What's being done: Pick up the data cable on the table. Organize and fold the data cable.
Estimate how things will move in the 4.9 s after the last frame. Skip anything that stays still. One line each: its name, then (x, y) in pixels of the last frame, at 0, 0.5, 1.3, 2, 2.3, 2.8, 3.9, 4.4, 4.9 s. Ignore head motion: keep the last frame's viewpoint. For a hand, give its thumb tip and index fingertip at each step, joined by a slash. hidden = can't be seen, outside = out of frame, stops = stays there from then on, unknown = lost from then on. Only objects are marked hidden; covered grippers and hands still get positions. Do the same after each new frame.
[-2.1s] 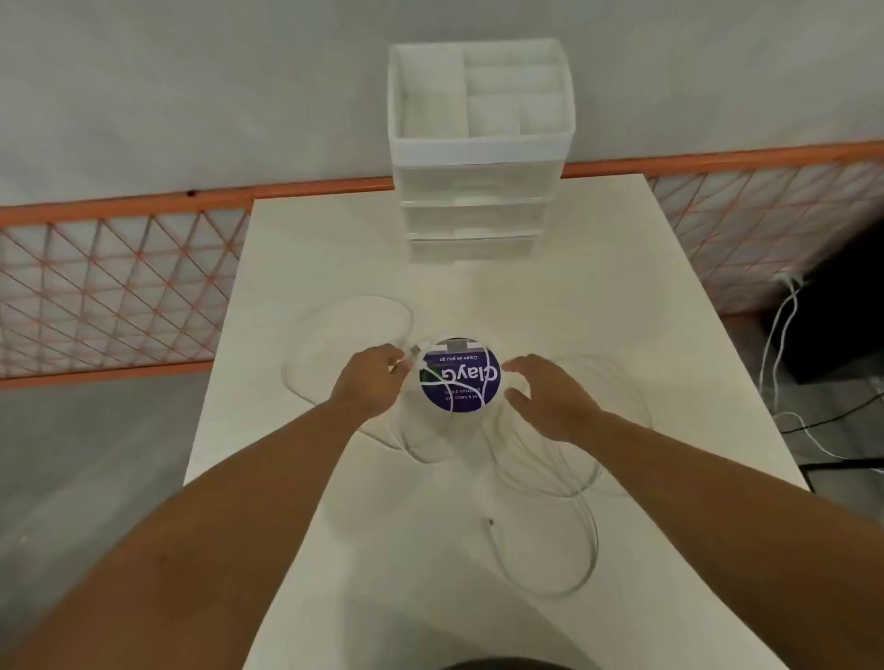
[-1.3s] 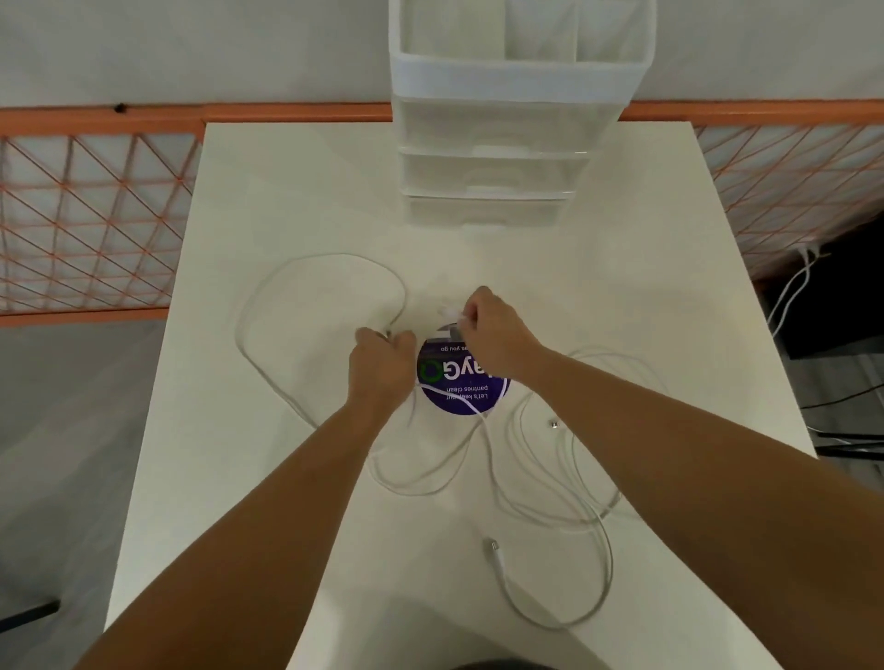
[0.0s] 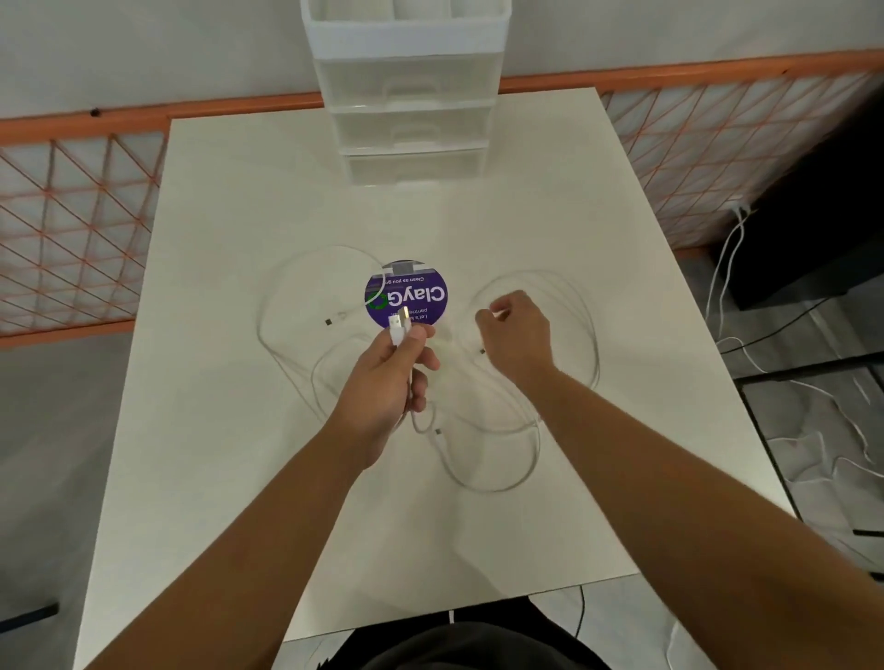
bunch of white data cables: (428, 407) (449, 373) (572, 156) (450, 312) (403, 360) (461, 335) (484, 362) (466, 363) (507, 370)
left hand: (417, 328)/(437, 333) (451, 305)/(461, 300) outside (313, 47)/(348, 52) (234, 62)/(266, 54) (266, 76)/(330, 77) (217, 72)/(260, 75) (227, 117)/(255, 122) (202, 99)/(233, 104)
right hand: (482, 310)/(491, 309) (511, 311)/(503, 307) outside (346, 122)/(330, 174) (315, 150)/(312, 196) (363, 127)/(364, 186) (393, 207)/(409, 249) (417, 220)/(434, 261) (455, 218)/(464, 243)

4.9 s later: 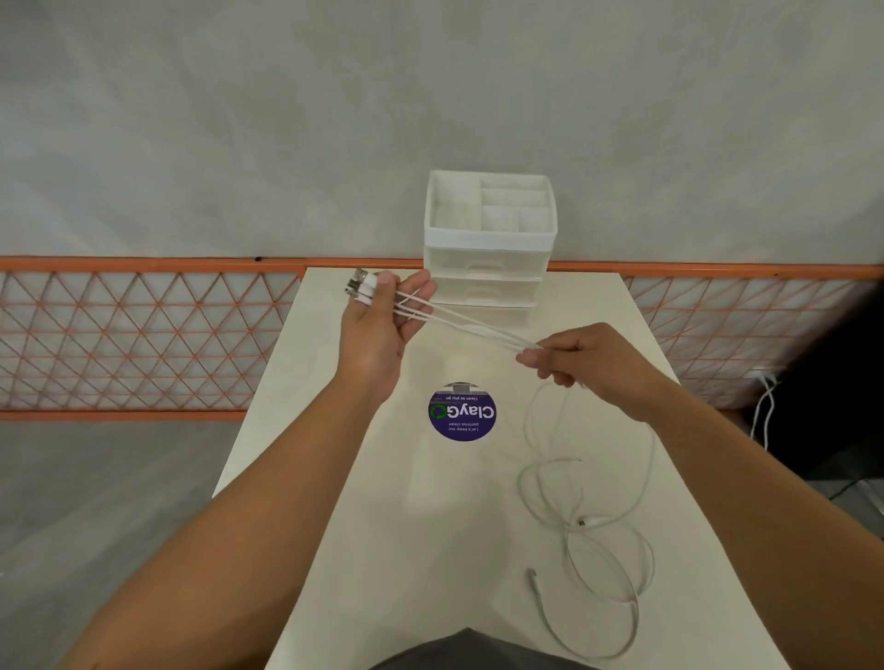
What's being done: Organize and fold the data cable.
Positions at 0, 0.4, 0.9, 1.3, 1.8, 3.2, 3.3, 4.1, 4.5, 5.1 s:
bunch of white data cables: (552, 456) (567, 463) (583, 488) (612, 496) (606, 478) (573, 471) (574, 471) (582, 449) (601, 441) (597, 372)
left hand: (389, 275)/(405, 278) (432, 300)/(442, 310) (461, 298)/(473, 318) (466, 296)/(480, 309) (435, 294)/(451, 303) (374, 317)/(390, 316) (370, 315)/(386, 313) (351, 306)/(365, 303) (358, 308)/(373, 306) (395, 350)/(399, 358)
right hand: (523, 350)/(528, 366) (539, 403)/(553, 405) (479, 344)/(499, 390) (516, 351)/(554, 391) (535, 348)/(574, 391) (526, 361)/(533, 389) (527, 360)/(530, 388) (525, 354)/(523, 366) (530, 357)/(542, 382) (525, 306)/(535, 330)

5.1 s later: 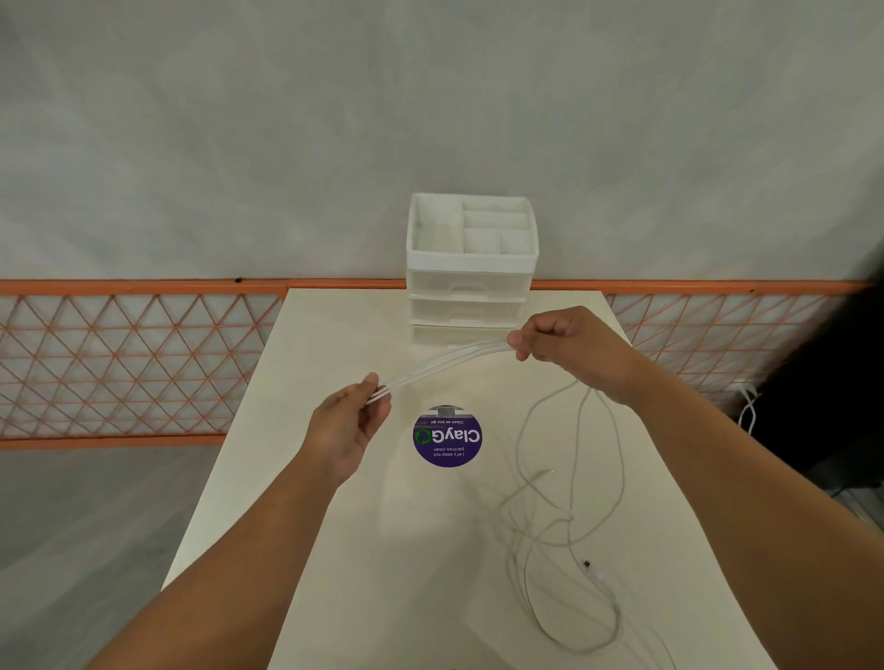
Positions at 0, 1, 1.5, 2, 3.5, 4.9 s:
bunch of white data cables: (580, 401) (595, 396) (607, 389) (616, 388) (528, 335) (494, 313)
left hand: (376, 379)/(380, 387) (505, 349)/(499, 364) (471, 332)/(457, 348) (446, 320)/(442, 336) (420, 316)/(421, 327) (464, 307)/(463, 323)
right hand: (506, 335)/(517, 360) (507, 358)/(505, 372) (504, 335)/(518, 352) (522, 326)/(560, 352) (535, 345)/(550, 354) (495, 314)/(481, 316)

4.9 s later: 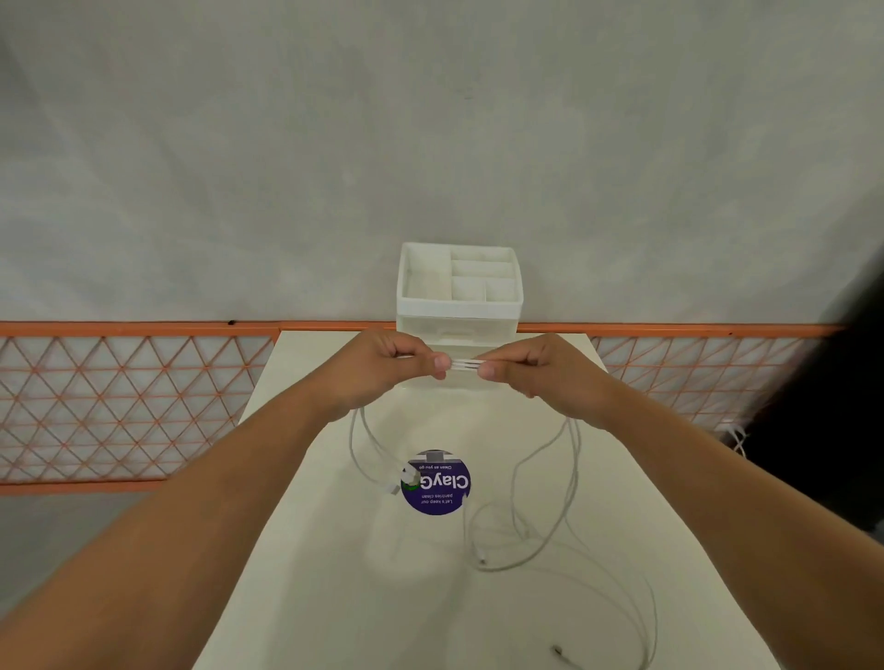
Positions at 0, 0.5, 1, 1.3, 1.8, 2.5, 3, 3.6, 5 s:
bunch of white data cables: (477, 365) (486, 363) (493, 361) (497, 350) (541, 368) (439, 465) (457, 469) (462, 446) (454, 430)
left hand: (448, 359)/(447, 373) (438, 355)/(440, 368) (420, 350)/(422, 363) (412, 340)/(410, 362) (476, 392)/(479, 420) (419, 444)/(440, 455) (451, 447)/(450, 475) (436, 435)/(428, 467) (413, 418)/(416, 447)
right hand: (478, 366)/(465, 368) (499, 359)/(524, 387) (519, 352)/(549, 385) (534, 345)/(534, 372) (579, 344)/(605, 372) (446, 453)/(461, 470) (447, 457)/(489, 479) (481, 446)/(485, 461) (502, 413)/(518, 438)

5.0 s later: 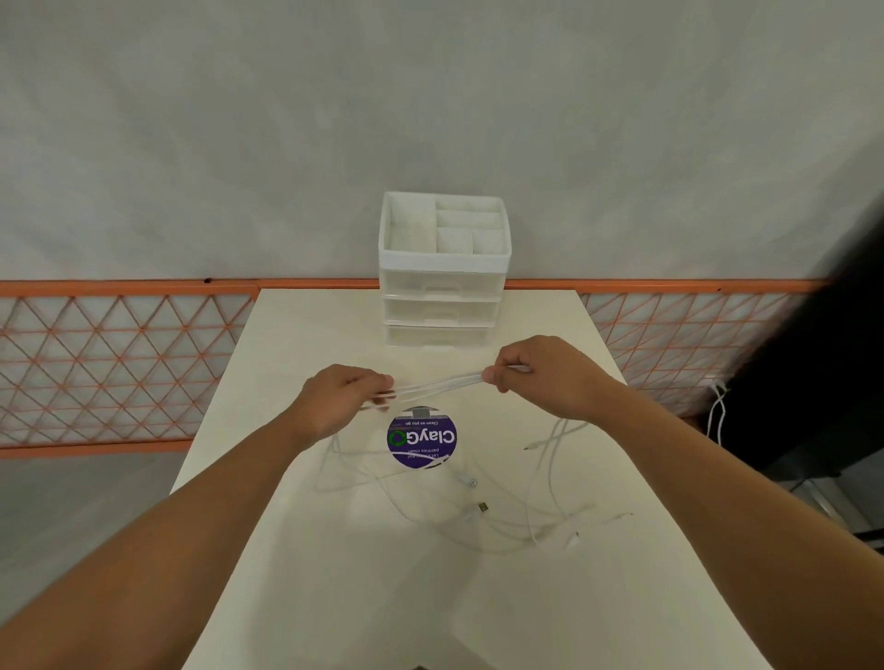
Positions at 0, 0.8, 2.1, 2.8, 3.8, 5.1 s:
bunch of white data cables: (437, 384) (423, 353) (424, 367) (426, 362) (422, 354) (411, 345)
left hand: (395, 373)/(398, 402) (415, 341)/(414, 370) (398, 355)/(373, 372) (392, 353)/(372, 372) (395, 349)/(375, 368) (397, 339)/(387, 369)
right hand: (486, 366)/(502, 391) (428, 344)/(440, 365) (483, 368)/(481, 382) (497, 360)/(497, 377) (512, 346)/(493, 343) (505, 336)/(500, 357)

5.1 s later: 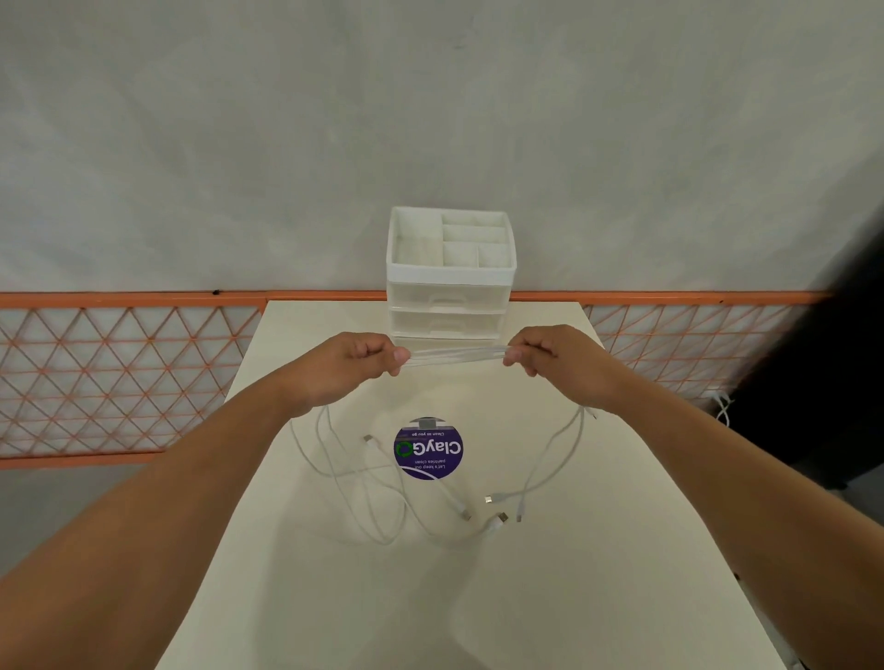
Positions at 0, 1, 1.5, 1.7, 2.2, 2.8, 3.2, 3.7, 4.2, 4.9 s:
bunch of white data cables: (421, 356) (328, 461) (299, 448) (298, 445) (322, 449) (289, 480) (287, 476) (289, 470) (309, 473) (347, 457)
left hand: (408, 350)/(398, 380) (462, 348)/(464, 365) (448, 350)/(447, 377) (445, 349)/(443, 377) (435, 343)/(440, 369) (419, 352)/(418, 377) (414, 355)/(410, 380) (413, 343)/(408, 374) (436, 345)/(427, 390) (433, 340)/(432, 370)
right hand: (513, 348)/(508, 367) (481, 344)/(474, 361) (480, 349)/(477, 371) (469, 347)/(494, 377) (448, 335)/(452, 358) (473, 356)/(481, 372) (481, 374)/(477, 386) (492, 381)/(520, 406) (420, 336)/(417, 372) (450, 332)/(459, 361)

